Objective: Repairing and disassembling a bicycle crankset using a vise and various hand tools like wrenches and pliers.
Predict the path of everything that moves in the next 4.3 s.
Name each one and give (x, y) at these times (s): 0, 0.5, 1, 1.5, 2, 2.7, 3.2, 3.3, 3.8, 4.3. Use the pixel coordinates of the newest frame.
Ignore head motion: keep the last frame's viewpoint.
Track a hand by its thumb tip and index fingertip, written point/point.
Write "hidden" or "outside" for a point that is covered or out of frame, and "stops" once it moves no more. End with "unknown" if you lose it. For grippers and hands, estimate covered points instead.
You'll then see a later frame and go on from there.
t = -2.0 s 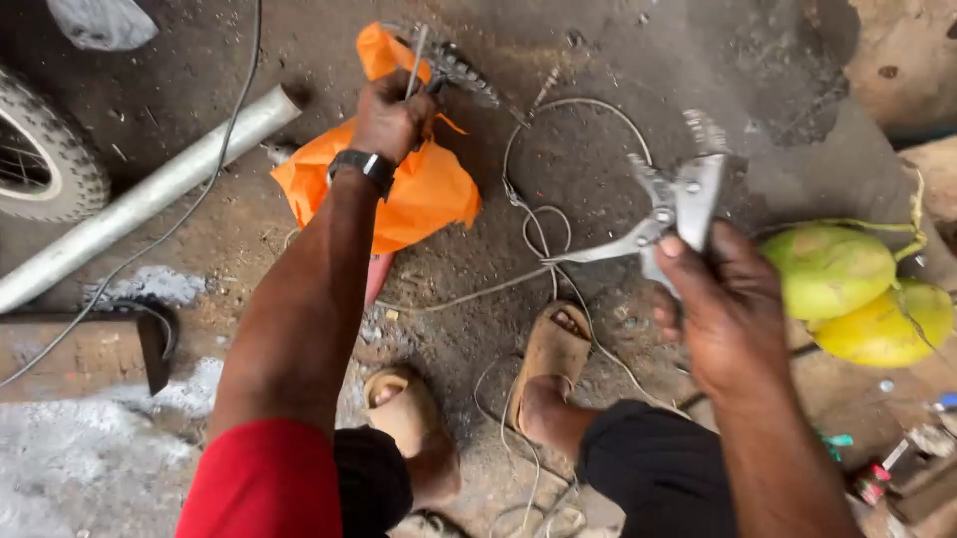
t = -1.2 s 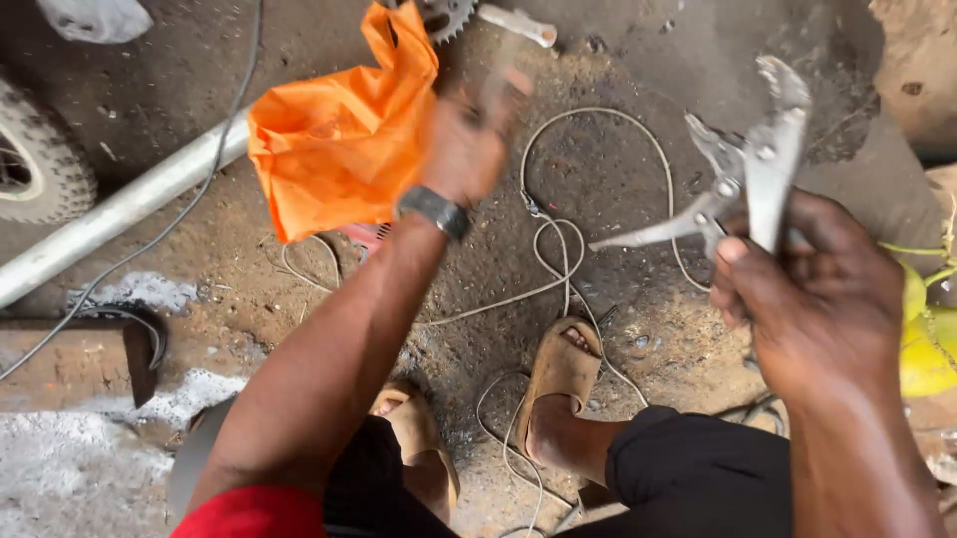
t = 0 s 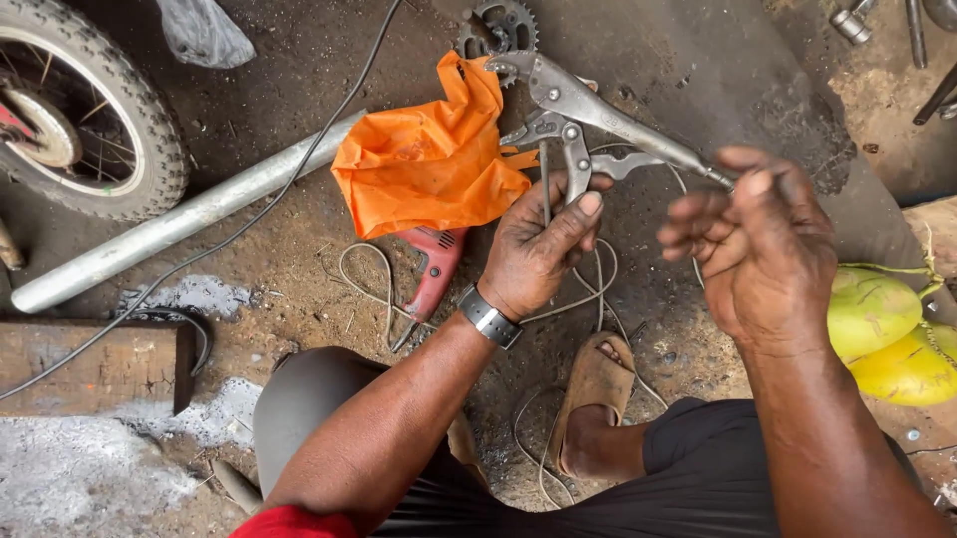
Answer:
silver locking pliers: (580, 117) (579, 134) (561, 140) (556, 120) (555, 103) (554, 95) (558, 88) (559, 91) (610, 121) (852, 44)
thin metal rod: (546, 202) (546, 223) (526, 235) (518, 217) (513, 207) (511, 203) (512, 200) (510, 203) (531, 191) (519, 221)
left hand: (594, 203)/(610, 188) (598, 223)/(615, 209) (573, 228)/(591, 211) (565, 207)/(583, 194) (564, 188)/(577, 177) (558, 179)/(571, 168) (560, 176)/(572, 166) (558, 177)/(570, 167) (591, 197)/(590, 200) (521, 197)/(524, 202)
right hand: (752, 176)/(728, 158) (732, 198)/(675, 235) (710, 223)/(724, 211) (731, 181)/(699, 207) (738, 162)/(661, 218) (691, 177)/(671, 183) (697, 170)/(670, 179) (705, 156)/(654, 194) (641, 202)/(622, 215) (818, 68)/(799, 19)

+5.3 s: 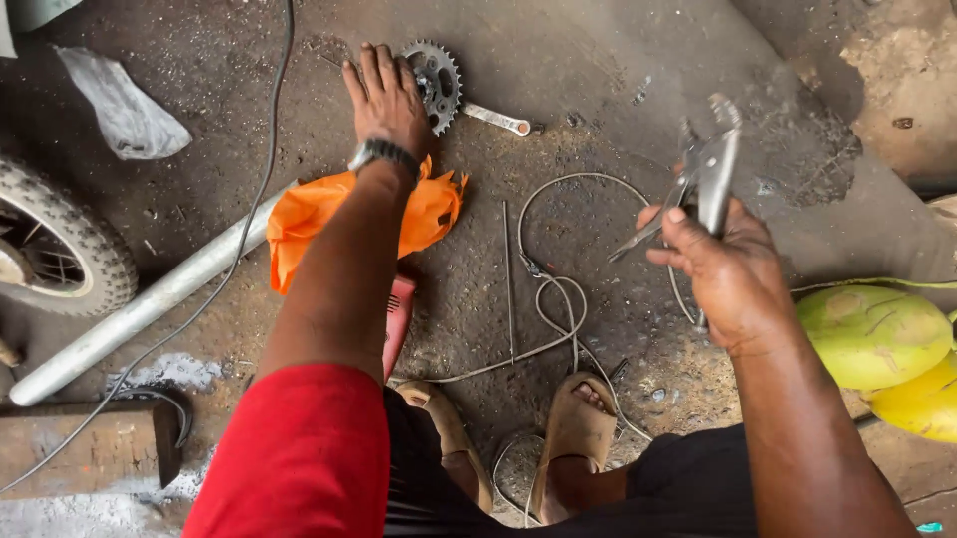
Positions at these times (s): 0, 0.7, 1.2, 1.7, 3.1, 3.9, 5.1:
silver locking pliers: (709, 176) (644, 244) (629, 247) (587, 276) (638, 292) hidden hidden
bicycle crankset with chainring: (434, 87) (423, 102) (400, 64) (339, 87) (448, 109) hidden hidden
orange bag: (366, 217) (397, 212) (396, 185) (376, 158) (345, 67) (291, 22) (291, 22)
left hand: (399, 108)/(402, 54) (410, 123)/(390, 124) (344, 98)/(329, 97) (303, 120)/(289, 125) (258, 118)/(259, 104) outside outside
right hand: (669, 213)/(673, 172) (628, 278)/(634, 277) (604, 292)/(608, 256) (576, 309)/(573, 233) (604, 337)/(604, 312) unknown

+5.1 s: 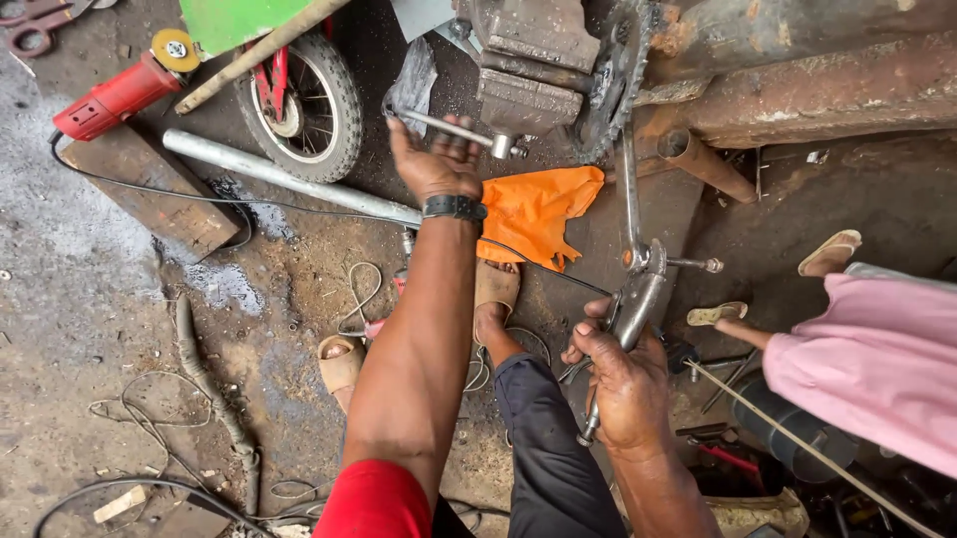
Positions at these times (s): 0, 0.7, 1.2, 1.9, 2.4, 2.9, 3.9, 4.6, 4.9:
bicycle crankset with chainring: (618, 93) (617, 93) (617, 87) (617, 107) (609, 134) stops
metal vise handle: (449, 129) (498, 146) (444, 130) (436, 135) (451, 141) stops
left hand: (391, 118)/(410, 117) (454, 162)/(465, 179) (356, 102)/(407, 106) (353, 108)/(377, 109) (529, 266)/(490, 236) (635, 456)/(619, 449) (660, 488)/(583, 363) (588, 366)/(579, 345) (637, 280)/(626, 284)
right hand: (585, 330)/(588, 310) (575, 331)/(583, 309) (574, 331)/(582, 312) (573, 329)/(587, 315) (584, 334)/(583, 319) (597, 330)/(592, 328) (593, 319)/(593, 322) (595, 331)/(584, 350) (588, 313)/(579, 319)

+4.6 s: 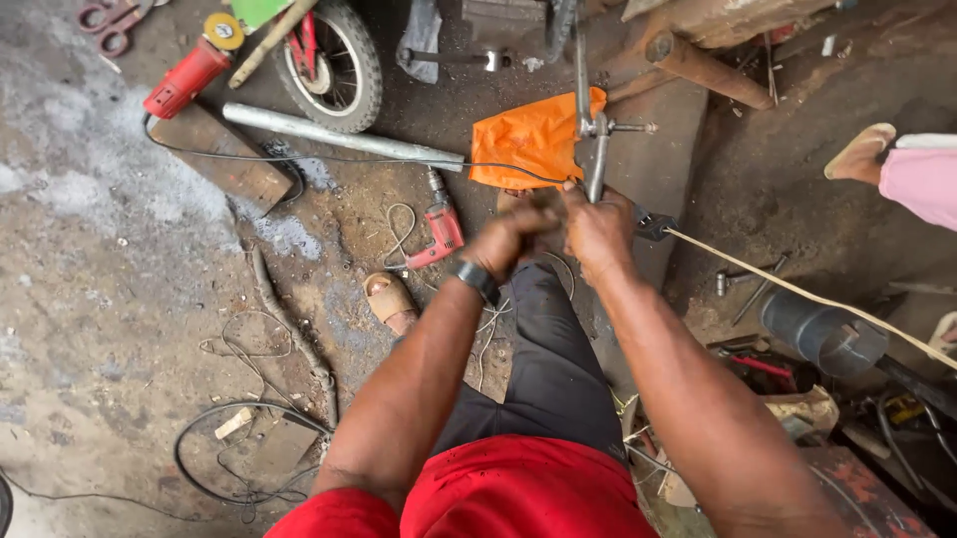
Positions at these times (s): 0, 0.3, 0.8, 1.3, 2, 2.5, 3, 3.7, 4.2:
silver locking pliers: (597, 164) (591, 166) (586, 158) (581, 163) (566, 171) (567, 170) (578, 176) (579, 173) (570, 187)
left hand: (562, 210)/(561, 206) (597, 145)/(598, 157) (604, 181)/(581, 152) (598, 188)/(575, 153) (584, 193)/(570, 176) (582, 190)/(566, 166) (608, 190)/(587, 181) (593, 193)/(579, 164) (502, 155)/(499, 140)
right hand: (569, 187)/(563, 206) (566, 179)/(562, 190) (563, 182)/(560, 189) (548, 176)/(546, 182) (546, 158)/(544, 165) (528, 161)/(528, 167) (549, 201)/(550, 204) (539, 179)/(543, 185) (548, 194)/(557, 188)

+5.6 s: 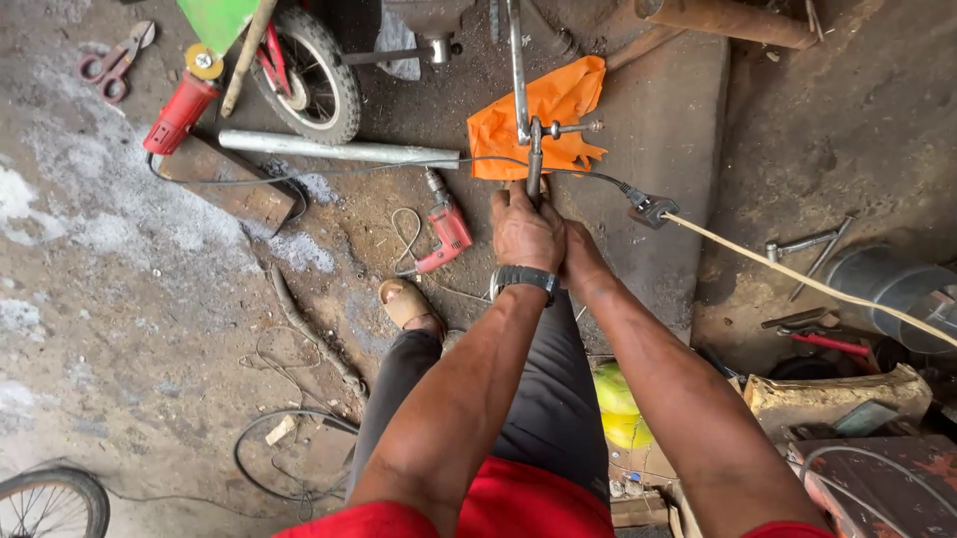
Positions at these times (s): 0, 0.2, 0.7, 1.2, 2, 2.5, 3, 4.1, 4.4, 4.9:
silver locking pliers: (534, 164) (546, 168) (510, 221) hidden hidden hidden hidden hidden hidden hidden
bicycle crankset with chainring: (513, 37) (513, 37) (513, 37) (507, 21) outside outside (576, 26) (339, 114) (278, 13) outside
metal vise handle: (392, 55) (392, 55) (392, 55) (392, 55) (441, 70) (425, 53) stops
left hand: (544, 200)/(529, 193) (555, 203)/(534, 180) (518, 210)/(512, 197) outside (439, 117)/(426, 99) (503, 77)/(464, 25) (573, 44)/(560, 15) (442, 70)/(432, 89) outside/(387, 23) (370, 103)/(377, 101)
right hand: (545, 202)/(541, 199) (539, 162)/(535, 164) (548, 237)/(540, 244) (564, 154)/(560, 120) (611, 39)/(573, 57) outside outside (390, 36)/(458, 41) outside outside

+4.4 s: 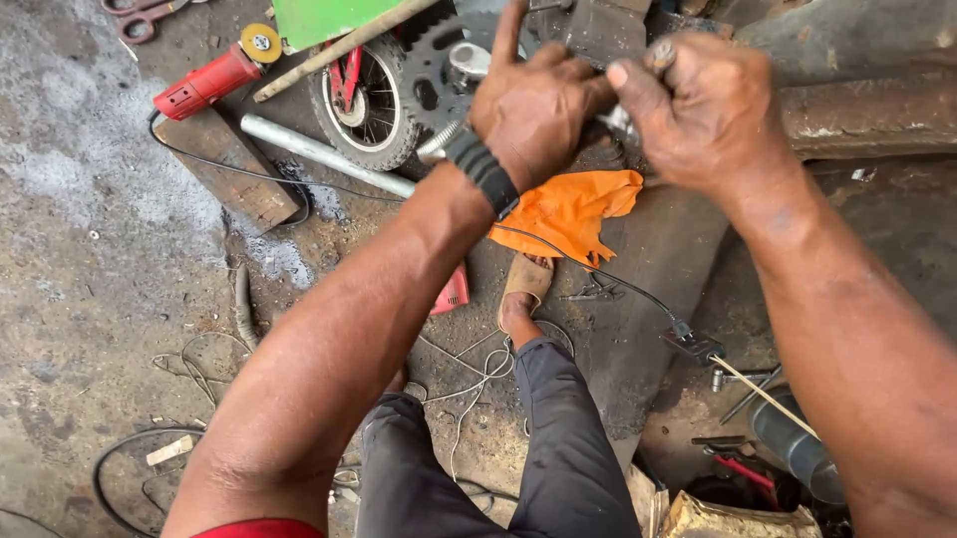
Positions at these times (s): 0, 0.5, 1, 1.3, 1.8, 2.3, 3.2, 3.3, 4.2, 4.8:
bicycle crankset with chainring: (464, 72) (509, 48) (498, 52) (497, 74) (481, 54) (466, 68) (478, 54) stops
metal vise handle: (556, 144) (556, 144) (556, 144) (575, 142) (500, 132) (558, 148) (531, 131) (543, 136) (591, 154) (592, 155)
left hand: (604, 112)/(579, 126) (482, 169)/(485, 167) (516, 170)/(524, 157) (603, 150)/(587, 135) (454, 164)/(474, 150) (542, 147)/(562, 144) (517, 141)/(511, 141) (522, 159)/(583, 172) (609, 189)/(608, 171) (528, 136)/(559, 123)
right hand: (618, 65)/(660, 114) (603, 42)/(667, 64) (645, 49)/(671, 76) (651, 61)/(655, 77) (624, 50)/(626, 91) (626, 44)/(613, 72) (622, 61)/(611, 86) (620, 62)/(609, 84) (629, 66)/(629, 103) (622, 64)/(622, 97)

